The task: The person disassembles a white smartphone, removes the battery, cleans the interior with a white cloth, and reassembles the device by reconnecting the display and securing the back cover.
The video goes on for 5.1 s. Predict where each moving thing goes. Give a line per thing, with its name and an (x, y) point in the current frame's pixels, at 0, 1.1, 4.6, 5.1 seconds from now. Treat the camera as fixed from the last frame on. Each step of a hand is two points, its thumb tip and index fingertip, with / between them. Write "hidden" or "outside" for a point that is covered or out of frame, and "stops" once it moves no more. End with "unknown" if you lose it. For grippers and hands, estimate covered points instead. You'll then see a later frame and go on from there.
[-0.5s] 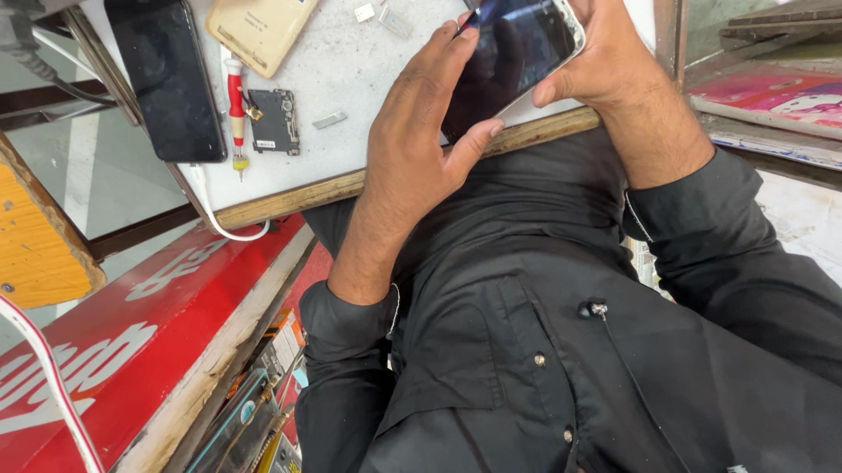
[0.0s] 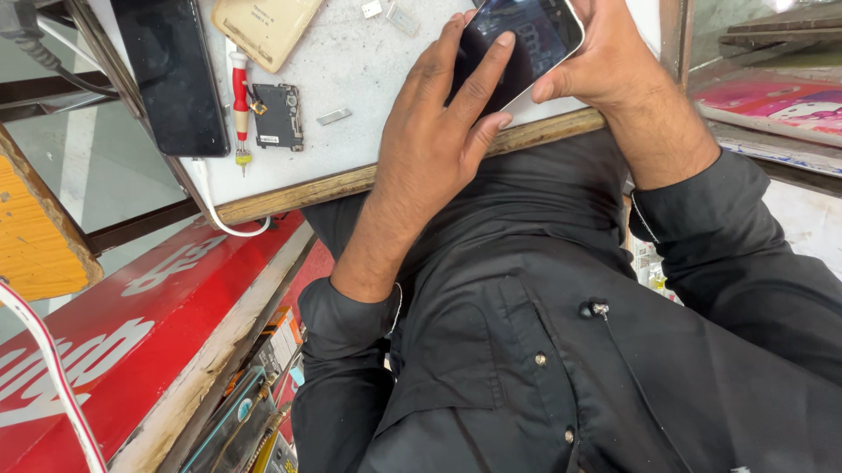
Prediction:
white smartphone with black screen: (516, 50) (500, 41) (480, 27) (382, 24)
left hand: (512, 120)/(502, 49) (454, 99)/(450, 87) (447, 78)/(446, 77) (364, 78)/(372, 50)
right hand: (531, 98)/outside outside outside (560, 14)/(555, 23)

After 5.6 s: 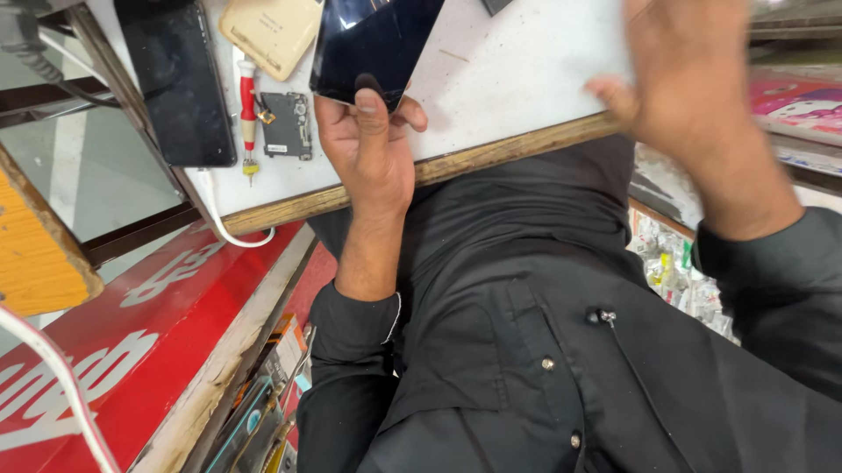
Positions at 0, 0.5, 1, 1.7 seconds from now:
white smartphone with black screen: (376, 32) (379, 30) (518, 53) (515, 53)
left hand: (365, 99)/(361, 65) (376, 98)/(366, 67) (450, 97)/(442, 74) (466, 120)/(455, 82)
right hand: (559, 108)/(588, 12) (553, 87)/outside (626, 12)/outside (584, 18)/outside

